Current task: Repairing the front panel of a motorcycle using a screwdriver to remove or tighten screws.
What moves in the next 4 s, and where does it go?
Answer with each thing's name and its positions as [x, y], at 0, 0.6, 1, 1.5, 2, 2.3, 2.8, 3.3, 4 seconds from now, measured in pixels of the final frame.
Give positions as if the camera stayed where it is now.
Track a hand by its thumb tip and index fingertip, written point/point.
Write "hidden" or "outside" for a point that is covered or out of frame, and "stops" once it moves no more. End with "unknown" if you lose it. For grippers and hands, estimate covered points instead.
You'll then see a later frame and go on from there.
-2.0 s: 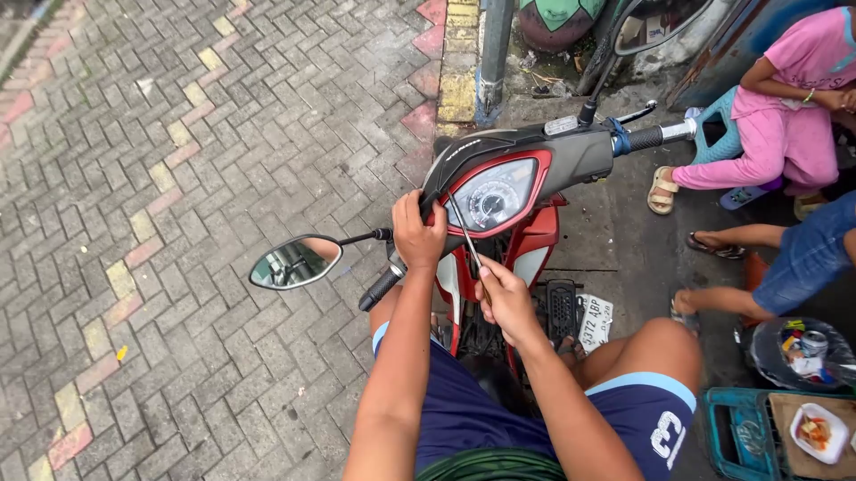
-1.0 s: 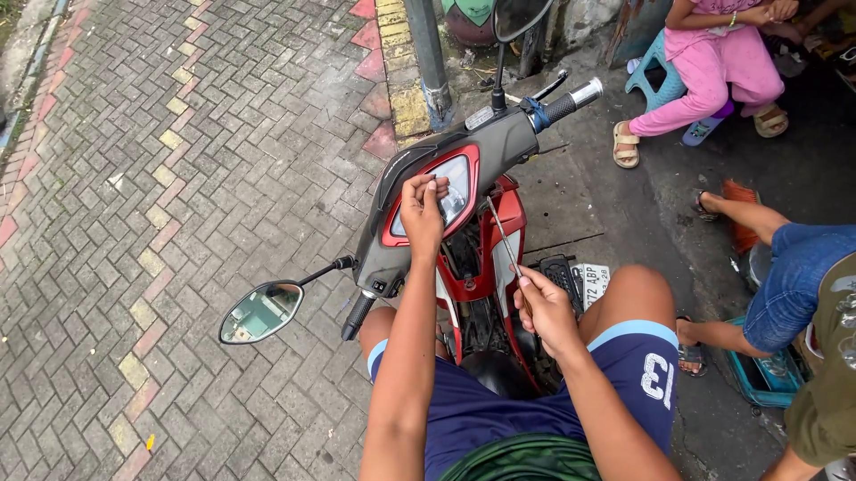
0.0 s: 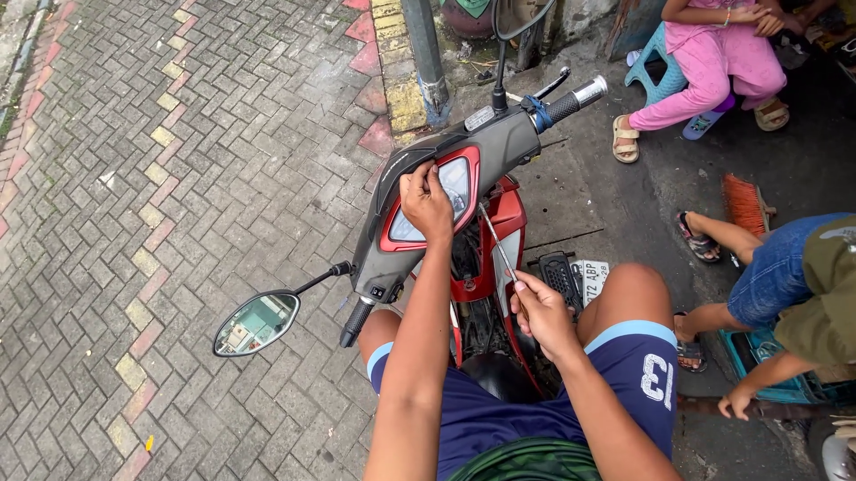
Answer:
screwdriver with amber handle: [507, 263] [508, 265] [506, 265] [506, 266] [514, 258] [485, 229] [479, 219] [474, 209] [482, 201]
left hand: [433, 169]/[432, 164] [432, 167]/[429, 168] [434, 166]/[431, 168] [434, 163]/[430, 166] [429, 164]/[426, 175] [427, 159]/[406, 135] [420, 163]/[420, 142] stops
right hand: [521, 286]/[510, 272] [520, 287]/[510, 273] [518, 287]/[508, 274] [519, 287]/[508, 274] [525, 282]/[515, 266] [495, 252]/[490, 234] [489, 239]/[481, 218] [487, 234]/[481, 213] [499, 229]/[509, 212]

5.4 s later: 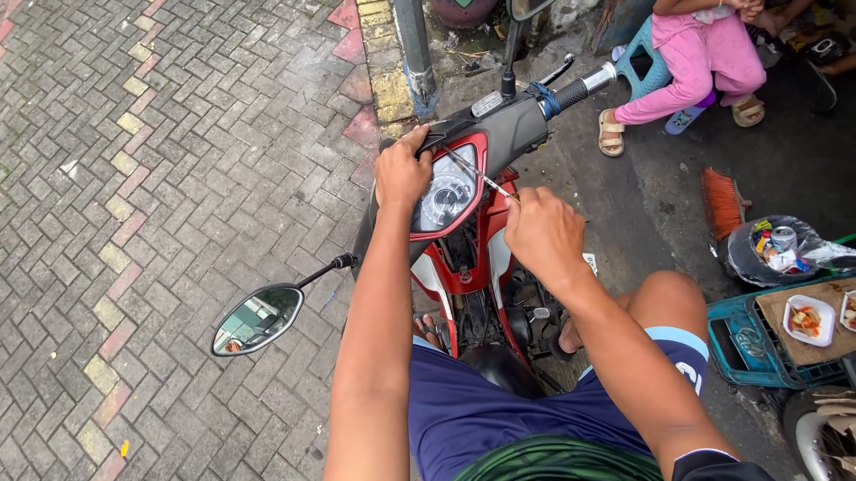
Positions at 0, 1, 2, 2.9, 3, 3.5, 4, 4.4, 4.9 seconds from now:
screwdriver with amber handle: [496, 187] [504, 185] [503, 192] [496, 188] [496, 184] [496, 186] [497, 184] [499, 190] [512, 203]
right hand: [510, 204]/[523, 206] [519, 202]/[534, 201] [514, 213]/[523, 192] [513, 214]/[526, 200] [515, 210]/[529, 203] [516, 212]/[529, 206] [514, 202]/[508, 189] [515, 209]/[506, 194] [523, 224]/[518, 205]

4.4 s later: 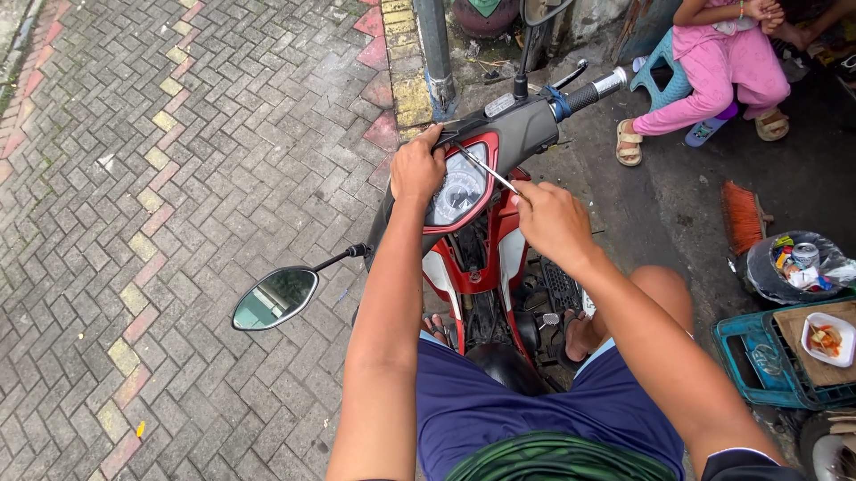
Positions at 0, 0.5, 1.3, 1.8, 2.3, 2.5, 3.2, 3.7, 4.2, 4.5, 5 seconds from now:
screwdriver with amber handle: [506, 183] [518, 197] [511, 232] [495, 191] [512, 187] [513, 203] [528, 216] [514, 233] [506, 241] [510, 229] [511, 233]
left hand: [441, 148]/[440, 127] [445, 147]/[443, 126] [455, 184]/[442, 160] [449, 188]/[441, 167] [449, 186]/[445, 170] [447, 185]/[444, 169] [449, 182]/[446, 169] stops
right hand: [520, 202]/[513, 188] [528, 217]/[524, 199] [517, 261]/[518, 243] [500, 220]/[500, 204] [512, 215]/[514, 200] [515, 230]/[517, 218] [535, 239]/[534, 223] [521, 257]/[520, 242] [511, 262]/[515, 245] [510, 246]/[513, 233] [516, 254]/[519, 240]

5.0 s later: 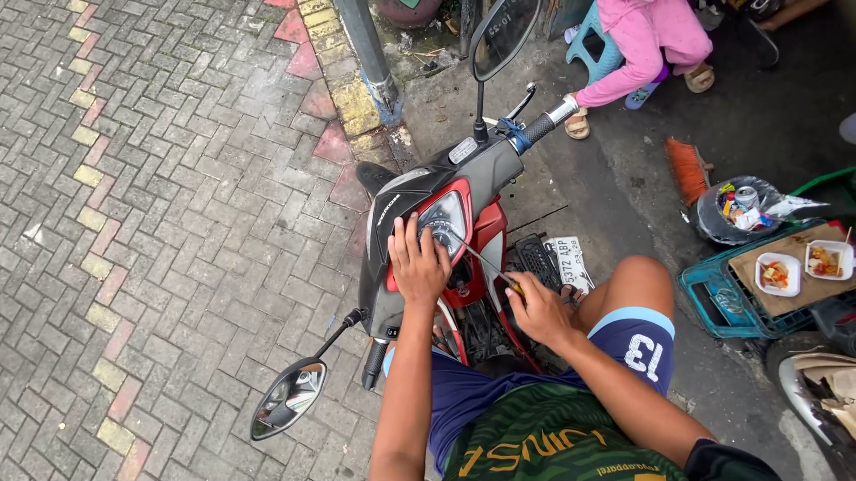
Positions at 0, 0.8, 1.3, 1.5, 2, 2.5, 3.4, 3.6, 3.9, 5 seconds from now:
screwdriver with amber handle: [498, 271] [529, 125] [442, 90] [436, 94] [430, 98] [430, 101] [411, 118] [414, 113] [419, 108] [426, 108]
left hand: [434, 241]/[430, 229] [435, 205]/[423, 182] stops
right hand: [506, 291]/[506, 276] [522, 104]/[532, 70] [436, 76]/[429, 32] [431, 85]/[424, 46] [425, 90]/[416, 56] [423, 92]/[412, 59] [410, 111]/[379, 89] [412, 107]/[385, 94] [421, 100]/[391, 86] [423, 99]/[396, 85]

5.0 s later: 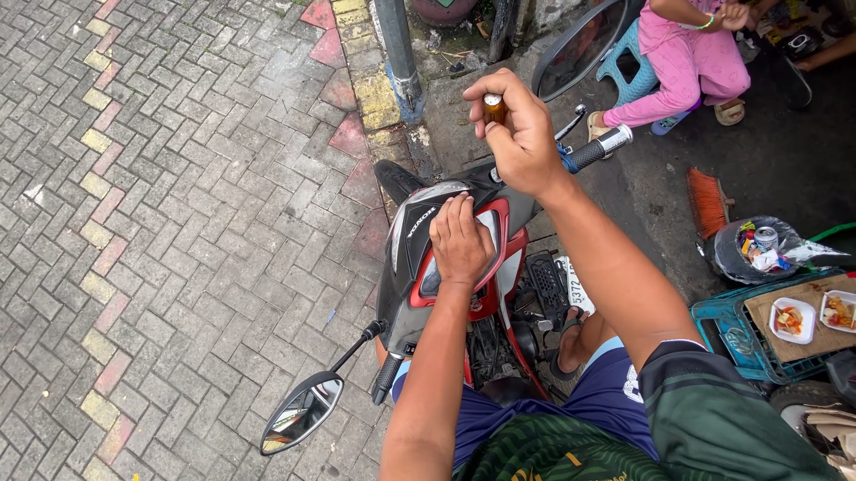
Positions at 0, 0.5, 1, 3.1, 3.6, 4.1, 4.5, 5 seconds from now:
screwdriver with amber handle: [495, 128] [495, 130] [477, 142] hidden [542, 131] [530, 135] [516, 140] [519, 139]
right hand: [492, 119]/[468, 101] [493, 122]/[469, 104] [465, 138]/[443, 114] unknown

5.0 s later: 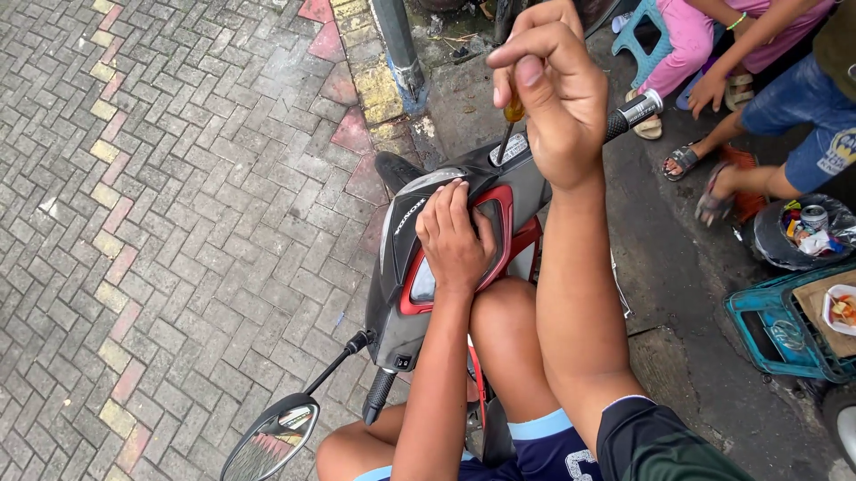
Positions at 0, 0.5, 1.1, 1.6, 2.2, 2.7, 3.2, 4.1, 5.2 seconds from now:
screwdriver with amber handle: [515, 104] [519, 94] [507, 95] [519, 74] [515, 62] [498, 75] [501, 70] [508, 67] [511, 57]
left hand: [472, 212]/[464, 184] [471, 213]/[463, 183] [470, 216]/[464, 186] [482, 153]/[475, 151] [476, 143]/[490, 133] [487, 159]/[490, 152] [485, 161]/[488, 155] [494, 159]/[499, 153] [488, 160]/[500, 152]
right hand: [526, 63]/[497, 63] [546, 51]/[522, 10] [530, 59]/[507, 30] [526, 49]/[543, 29] [500, 54]/[522, 24] [480, 73]/[492, 36] [501, 64]/[488, 42] [524, 44]/[517, 20] [498, 52]/outside

